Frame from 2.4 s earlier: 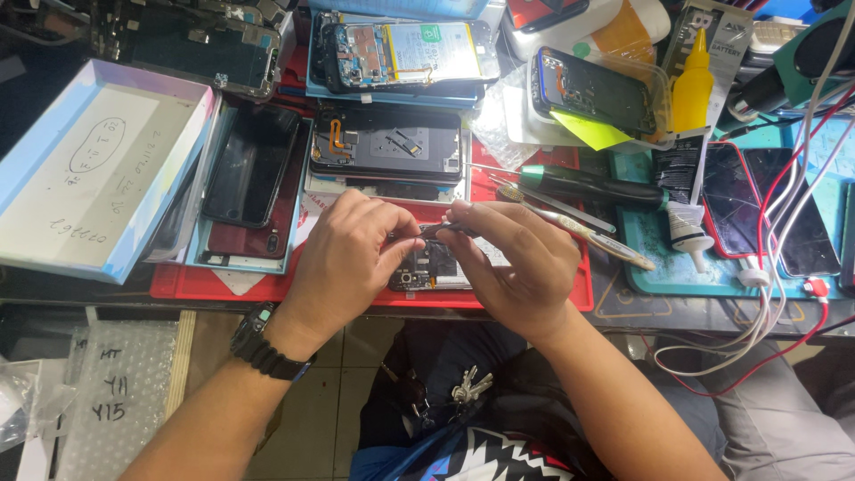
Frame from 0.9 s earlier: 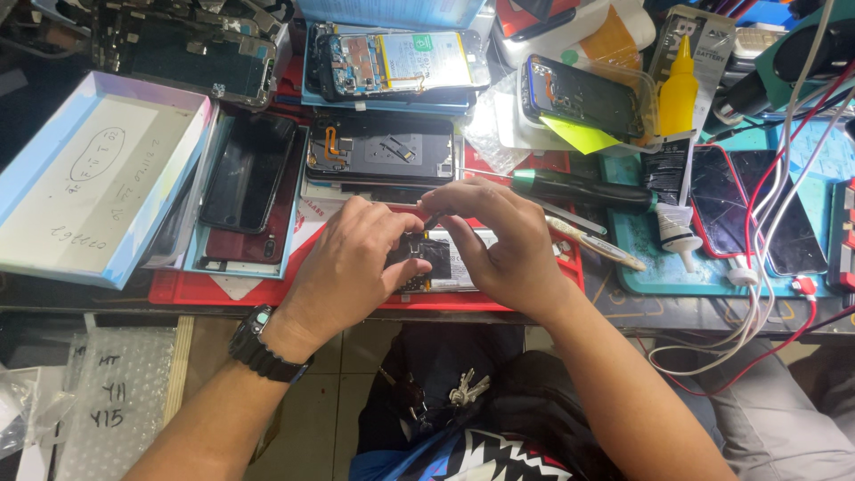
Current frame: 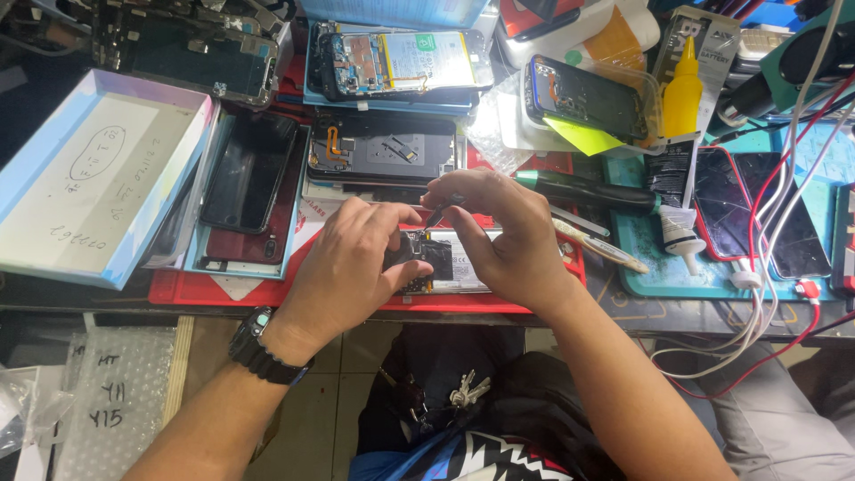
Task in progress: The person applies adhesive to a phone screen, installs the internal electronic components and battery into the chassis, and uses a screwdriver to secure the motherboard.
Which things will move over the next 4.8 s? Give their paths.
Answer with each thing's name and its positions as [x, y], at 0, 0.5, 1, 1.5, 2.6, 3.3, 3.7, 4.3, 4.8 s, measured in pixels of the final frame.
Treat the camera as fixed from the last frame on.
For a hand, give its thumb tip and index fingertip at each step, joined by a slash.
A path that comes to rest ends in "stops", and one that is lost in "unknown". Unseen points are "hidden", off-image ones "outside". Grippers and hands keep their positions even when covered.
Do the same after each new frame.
small dark precision screwdriver: [436, 216] [433, 220] [426, 214] [425, 215] [426, 205] [427, 204] [425, 202] [418, 220] [418, 222]
left hand: [430, 275]/[417, 220] [431, 273]/[412, 213] [379, 147]/[369, 145] [382, 136]/[374, 142] [396, 263]/[385, 251] [397, 255]/[388, 242] [393, 250]/[385, 240] [390, 241]/[377, 231] [388, 243]/[376, 237]
right hand: [449, 213]/[440, 192] [440, 215]/[433, 196] [428, 197]/[406, 146] [424, 200]/[399, 156] [411, 214]/[402, 158] [414, 211]/[399, 162] [420, 215]/[401, 146] [406, 235]/[423, 176] [398, 240]/[422, 185]

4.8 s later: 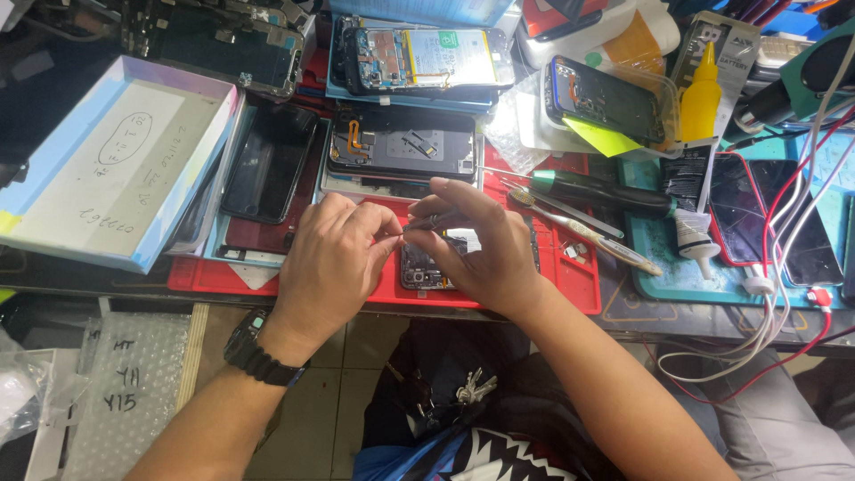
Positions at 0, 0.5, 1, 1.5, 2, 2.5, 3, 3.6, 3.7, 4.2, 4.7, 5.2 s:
small dark precision screwdriver: [436, 219] [441, 219] [442, 222] [435, 226] [439, 210] [427, 214] [428, 207] hidden hidden hidden hidden [430, 197]
left hand: [402, 239]/[391, 233] [404, 241]/[392, 233] [404, 242]/[393, 234] [403, 242]/[392, 236] [431, 272]/[409, 222] [431, 280]/[408, 221] [430, 290]/[412, 247] [427, 286]/[411, 237] [428, 284]/[412, 236] [426, 287]/[412, 247] [429, 279]/[416, 240] [428, 277]/[416, 241]
right hand: [414, 237]/[442, 182] [421, 234]/[452, 186] [421, 234]/[451, 187] [411, 241]/[446, 200] [420, 222]/[444, 171] [427, 232]/[423, 186] [432, 222]/[417, 166] [419, 204]/[411, 152] [412, 208]/[408, 158] [418, 209]/[409, 157] [419, 204]/[411, 158] [422, 215]/[418, 149]

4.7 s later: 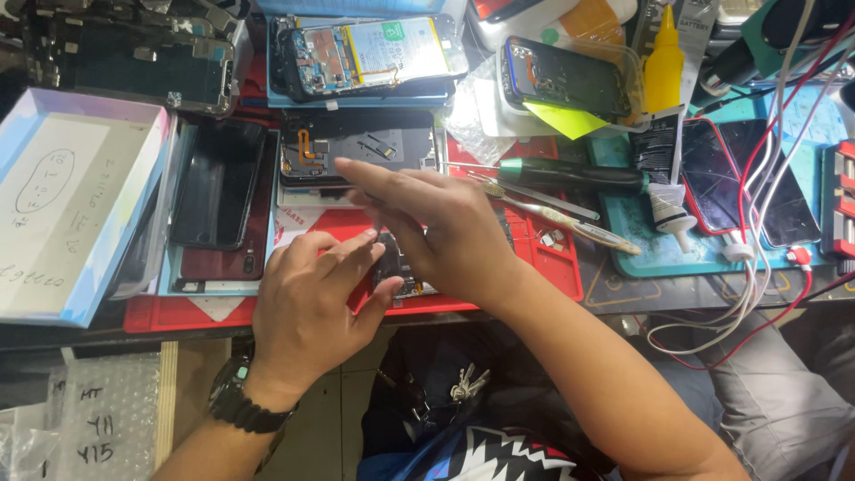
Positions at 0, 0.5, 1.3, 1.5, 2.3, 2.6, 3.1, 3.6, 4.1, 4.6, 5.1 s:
small dark precision screwdriver: hidden [378, 202] [538, 210] [560, 211] [581, 216] [510, 216] [435, 240] [428, 246] [411, 255] [404, 243] [394, 226]
left hand: [395, 284]/[377, 245] [394, 282]/[377, 246] [372, 142]/[364, 139] [376, 135]/[366, 138] [356, 125]/[348, 122] [377, 250]/[360, 252] [379, 278]/[351, 265] [380, 278]/[347, 265] [376, 273]/[335, 256] [375, 267]/[333, 260] [388, 274]/[350, 247]
right hand: [369, 210]/[350, 164] [374, 222]/[355, 155] [508, 215]/[555, 158] [530, 216]/[583, 168] [543, 226]/[615, 173] [486, 235]/[547, 157] [413, 262]/[451, 190] [410, 265]/[443, 205] [396, 271]/[429, 223] [391, 260]/[402, 199] [392, 234]/[382, 186]

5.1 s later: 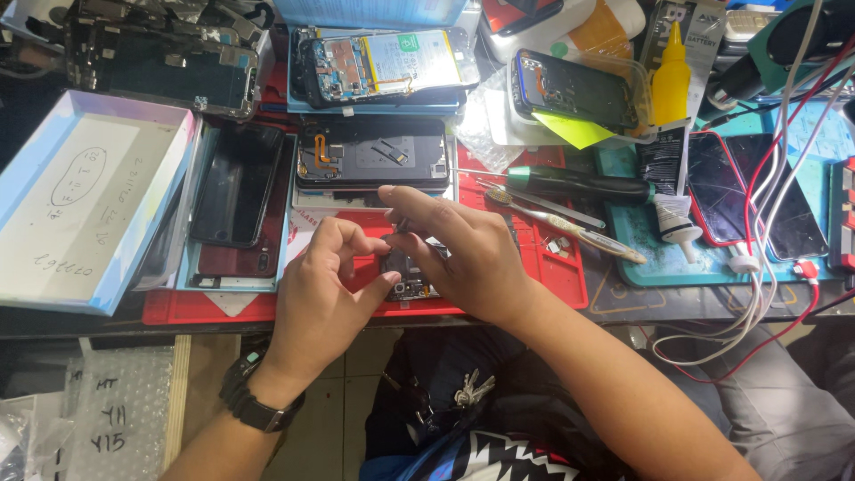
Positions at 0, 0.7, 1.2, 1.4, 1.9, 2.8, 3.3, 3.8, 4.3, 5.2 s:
small dark precision screwdriver: [402, 227] [396, 238] [394, 229] [399, 228] hidden hidden hidden [395, 247] [391, 254] hidden
left hand: [395, 275]/[360, 248] [395, 273]/[358, 239] [383, 260]/[358, 233] [367, 222]/[364, 207] [384, 142]/[377, 151] [363, 261]/[349, 254] [377, 273]/[375, 251] [383, 275]/[377, 266] [381, 277]/[373, 270] [365, 265]/[358, 257]
right hand: [399, 235]/[391, 188] [407, 246]/[383, 210] [400, 231]/[379, 184] [404, 230]/[395, 187] [395, 228]/[377, 183] [375, 228]/[356, 188] [380, 221]/[355, 185] [396, 255]/[381, 197] [405, 259]/[378, 205] [389, 254]/[362, 216]

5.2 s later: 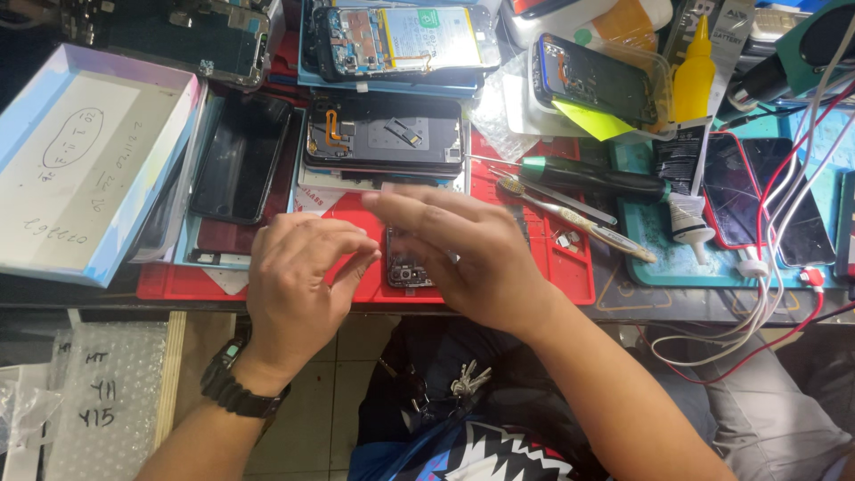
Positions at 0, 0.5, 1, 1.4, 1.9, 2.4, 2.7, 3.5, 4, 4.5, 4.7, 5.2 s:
small dark precision screwdriver: hidden hidden hidden hidden hidden hidden hidden [409, 256] [401, 271] stops
left hand: [372, 252]/[367, 243] [387, 279]/[377, 272] [389, 283]/[384, 259] [389, 279]/[378, 263] [391, 279]/[388, 262] [390, 278]/[384, 262] [384, 272]/[383, 256] [385, 274]/[380, 261] [384, 294]/[380, 278] [384, 292]/[380, 275] [384, 291]/[381, 271] [384, 291]/[380, 279]
right hand: [402, 242]/[377, 201] [385, 241]/[376, 185] [385, 248]/[381, 200] [397, 266]/[389, 197] [382, 257]/[374, 205] [389, 261]/[372, 220] [376, 263]/[375, 194] [398, 265]/[402, 203] [392, 282]/[388, 228] [408, 282]/[366, 244] [415, 276]/[382, 234] [412, 280]/[394, 239]

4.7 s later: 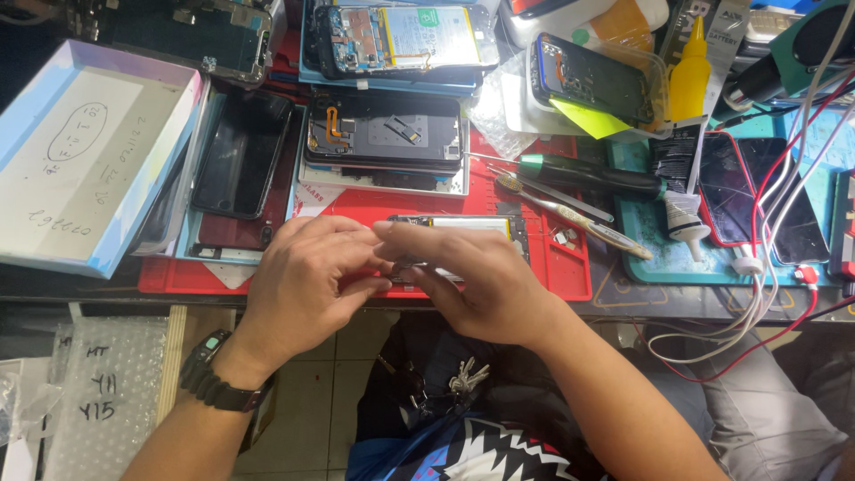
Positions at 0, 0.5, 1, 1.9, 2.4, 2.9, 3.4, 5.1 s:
right hand: [415, 269]/[383, 226] [412, 273]/[395, 231] [413, 272]/[401, 236] [412, 275]/[394, 246] stops

